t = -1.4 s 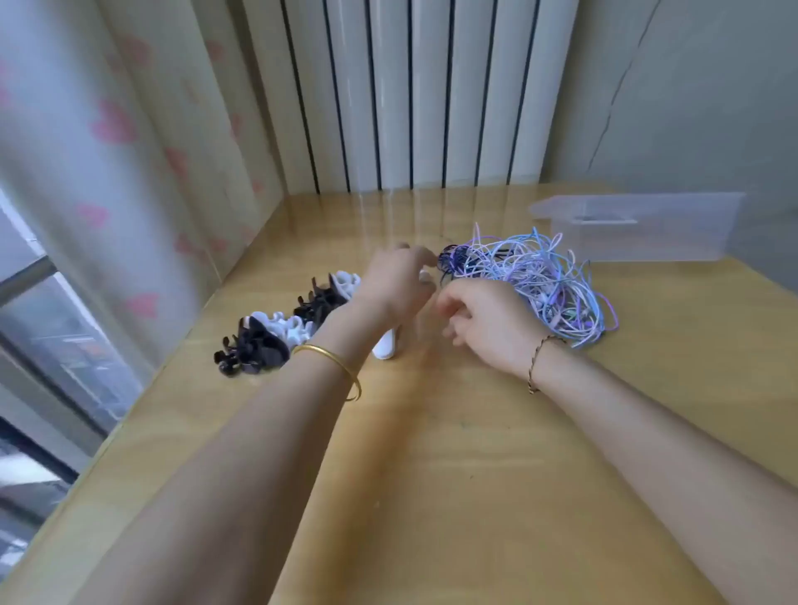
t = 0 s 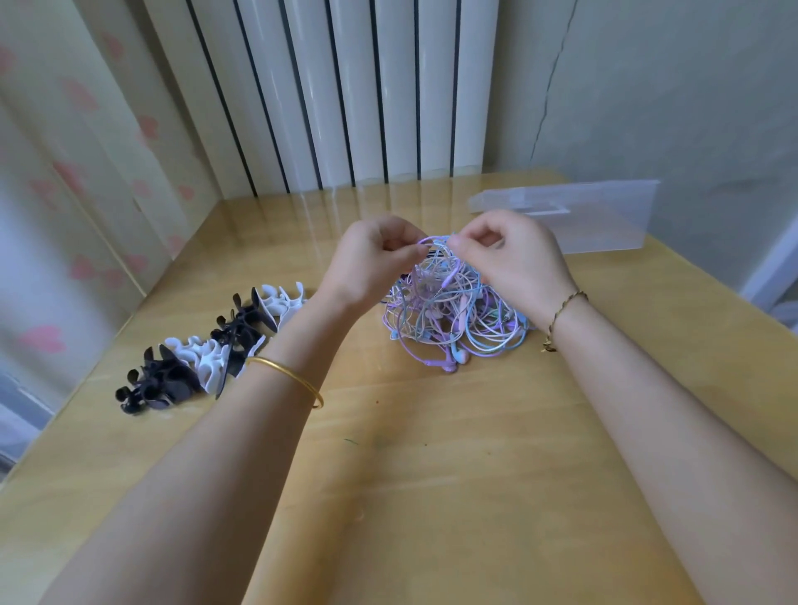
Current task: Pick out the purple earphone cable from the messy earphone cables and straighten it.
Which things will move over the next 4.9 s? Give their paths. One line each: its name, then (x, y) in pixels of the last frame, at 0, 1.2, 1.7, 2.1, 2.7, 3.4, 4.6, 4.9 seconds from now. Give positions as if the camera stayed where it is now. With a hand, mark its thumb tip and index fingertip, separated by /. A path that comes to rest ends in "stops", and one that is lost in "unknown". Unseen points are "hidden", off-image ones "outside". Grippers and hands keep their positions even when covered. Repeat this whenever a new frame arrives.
purple earphone cable: (444, 293) (448, 275) (418, 289) (430, 311) (439, 335) (469, 328) (412, 296) (446, 285)
tangled bunch of pastel earphones: (455, 302) (452, 299) (438, 307) (440, 305) (441, 302) (444, 308) stops
left hand: (420, 249)/(424, 249) (383, 258)/(391, 260) (424, 213)/(427, 211) (366, 272)/(388, 273) (403, 300)/(423, 310) (425, 310)/(455, 288) (375, 229)/(377, 235) (419, 232)/(426, 228)
right hand: (451, 237)/(458, 245) (491, 227)/(490, 230) (434, 270)/(430, 271) (476, 270)/(461, 266) (467, 280)/(467, 281) (469, 281)/(471, 295) (522, 279)/(534, 237) (444, 231)/(441, 211)

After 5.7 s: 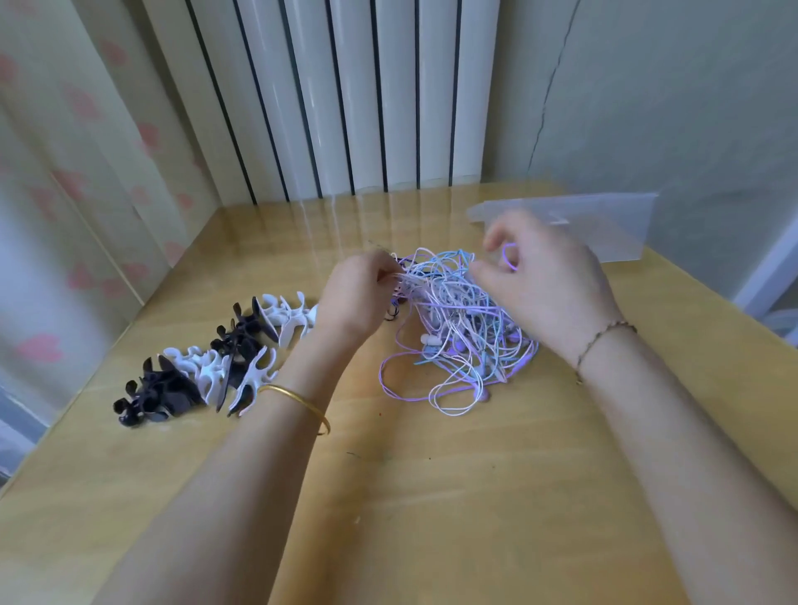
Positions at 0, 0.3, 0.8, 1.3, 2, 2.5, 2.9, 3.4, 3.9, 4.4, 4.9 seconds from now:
purple earphone cable: (468, 318) (483, 323) (512, 264) (474, 300) (507, 180) (488, 240) (508, 177) (565, 113) (554, 195) (530, 208) (583, 221)
tangled bunch of pastel earphones: (461, 322) (459, 325) (471, 323) (469, 327) (469, 333) (462, 344) (460, 337) (462, 343) (466, 337) (465, 346) (460, 341)
left hand: (387, 275)/(397, 271) (377, 261)/(391, 256) (399, 267)/(430, 263) (388, 249)/(406, 232) (439, 242)/(442, 251) (415, 232)/(414, 205) (456, 199)/(482, 195) (503, 240)/(492, 242) (500, 212)/(490, 220) (506, 255)/(497, 250) (482, 263)/(480, 273)
right hand: (473, 258)/(485, 255) (477, 277)/(496, 278) (501, 131)/(515, 158) (450, 268)/(467, 276) outside/(549, 23) (483, 263)/(507, 222) (497, 133)/(499, 132) outside (542, 117)/(551, 115) (522, 227)/(526, 235) (580, 118)/(590, 124)

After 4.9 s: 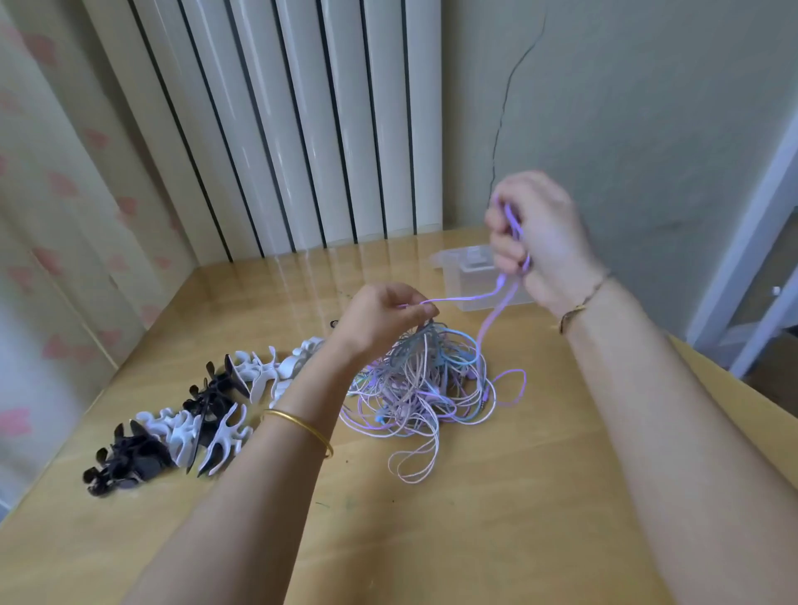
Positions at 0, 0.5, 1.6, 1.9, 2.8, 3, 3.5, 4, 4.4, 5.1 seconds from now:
purple earphone cable: (505, 274) (473, 269) (494, 245) (482, 292) (492, 256) (490, 271) (482, 241) (477, 267) (482, 240) (491, 248)
tangled bunch of pastel earphones: (418, 384) (425, 376) (424, 358) (413, 357) (416, 345) (420, 352) (420, 352) (420, 364) (423, 362) (419, 370)
left hand: (432, 311)/(430, 320) (431, 287)/(410, 283) (403, 315)/(405, 296) (384, 291)/(395, 279) (402, 255)/(406, 248) (409, 262)/(411, 256) (395, 281)/(401, 273) (402, 300)/(424, 277) (394, 322)/(407, 304) (425, 296)/(434, 286)
right hand: (492, 192)/(497, 199) (433, 241)/(439, 247) (507, 177)/(509, 177) (435, 309)/(451, 310) (434, 188)/(432, 194) (430, 216)/(428, 224) (453, 174)/(444, 183) (431, 222)/(430, 231) (470, 159)/(458, 162) (477, 190)/(463, 198)

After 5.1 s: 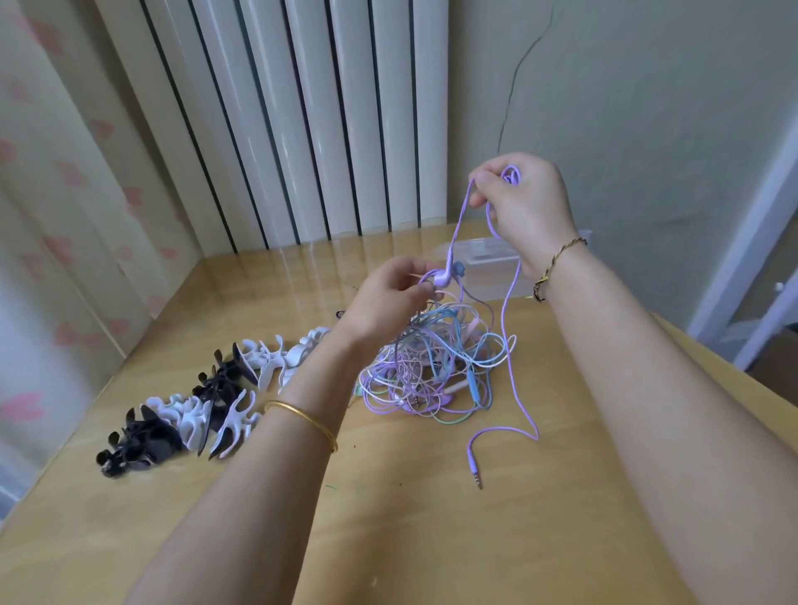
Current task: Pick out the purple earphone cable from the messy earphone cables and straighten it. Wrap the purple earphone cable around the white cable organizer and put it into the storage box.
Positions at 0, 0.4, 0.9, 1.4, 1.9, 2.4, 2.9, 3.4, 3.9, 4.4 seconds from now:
purple earphone cable: (499, 237) (501, 270) (550, 274) (633, 377) (620, 418) (618, 409) (559, 359) (463, 345) (431, 294) (409, 323)
tangled bunch of pastel earphones: (426, 357) (431, 359) (430, 365) (433, 385) stops
left hand: (432, 285)/(441, 275) (415, 285)/(416, 269) (405, 301)/(400, 284) (501, 448)/(538, 441) (511, 435)/(525, 437) (555, 355)/(558, 355) (462, 342)/(491, 347) (386, 285)/(386, 260) (399, 312)/(420, 302) (383, 275)/(392, 252)
right hand: (485, 180)/(471, 188) (456, 226)/(454, 235) (522, 208)/(515, 210) (628, 308)/(628, 312) (614, 329)/(623, 323) (570, 355)/(564, 385) (516, 297)/(493, 293) (410, 330)/(410, 334) (443, 271)/(437, 281) (419, 340)/(419, 357)

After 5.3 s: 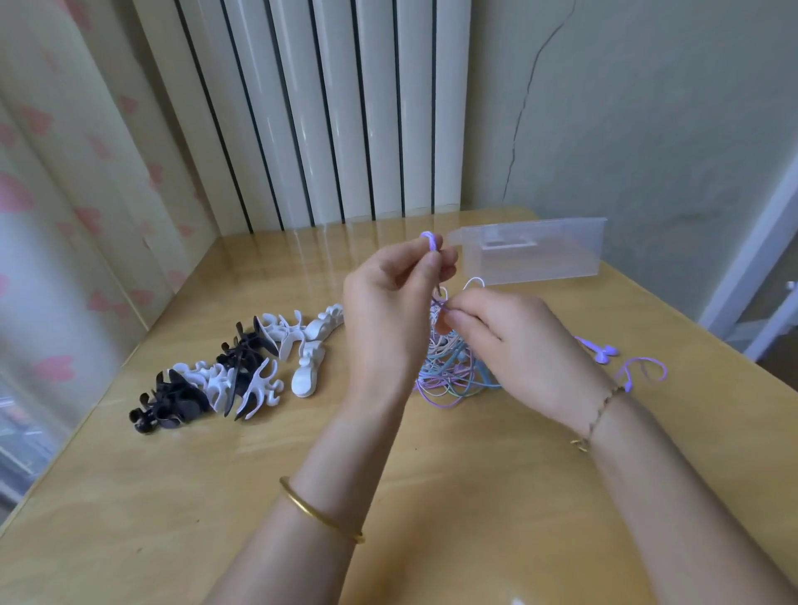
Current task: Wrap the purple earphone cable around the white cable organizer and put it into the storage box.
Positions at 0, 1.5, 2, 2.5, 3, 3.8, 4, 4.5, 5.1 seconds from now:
purple earphone cable: (439, 281) (482, 272) (463, 260) (489, 273) (496, 268) (472, 277) (458, 262) (459, 266) (408, 310)
left hand: (425, 256)/(442, 246) (463, 258)/(476, 267) (462, 241)/(483, 234) (474, 248)/(498, 277) (492, 256)/(496, 277) (468, 233)/(494, 259) (452, 247)/(477, 240) (449, 261)/(477, 272) (401, 286)/(423, 302)
right hand: (444, 309)/(442, 334) (495, 260)/(483, 269) (465, 294)/(462, 319) (515, 246)/(503, 262) (507, 257)/(500, 277) (504, 252)/(490, 269) (464, 304)/(462, 323) (465, 290)/(461, 285) (400, 290)/(412, 290)

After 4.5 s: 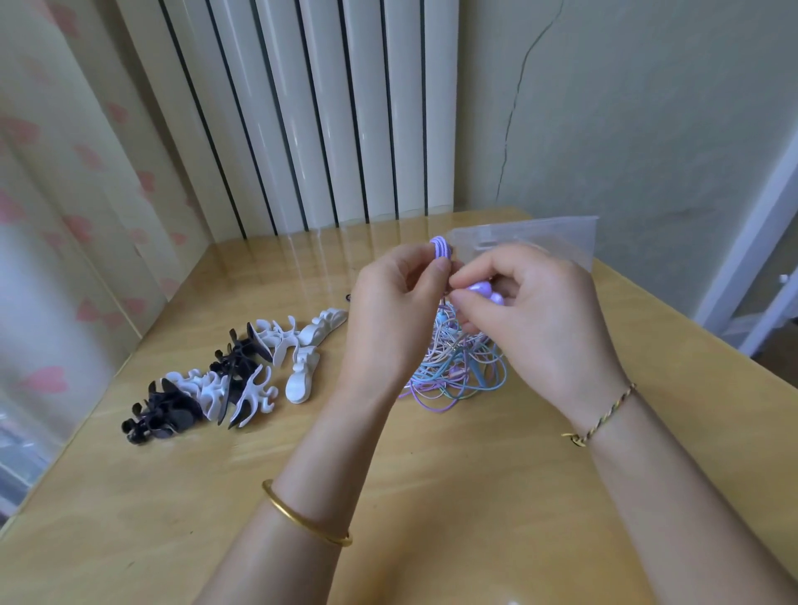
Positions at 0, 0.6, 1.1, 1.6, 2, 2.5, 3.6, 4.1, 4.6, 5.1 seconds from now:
purple earphone cable: (449, 268) (399, 313) (315, 359) (288, 408) (292, 430) (266, 424) (329, 412) (352, 424) (370, 424) (375, 424)
white cable organizer: (253, 397) (253, 397) (253, 397) (253, 397) (253, 397) (253, 397) (289, 403) (306, 439) (308, 438) (313, 441)
left hand: (439, 263)/(467, 273) (391, 289)/(414, 305) (311, 327)/(333, 345) (282, 391)/(290, 398) (277, 421)/(265, 422) (245, 405)/(240, 420) (277, 397)/(264, 399) (309, 444)/(290, 430) (299, 441)/(315, 408) (319, 451)/(327, 416)
right hand: (455, 292)/(451, 287) (391, 293)/(402, 293) (299, 337)/(310, 338) (280, 371)/(288, 372) (274, 416)/(286, 432) (259, 399)/(269, 413) (324, 387)/(333, 402) (345, 397)/(355, 410) (363, 398)/(374, 415) (368, 399)/(379, 411)

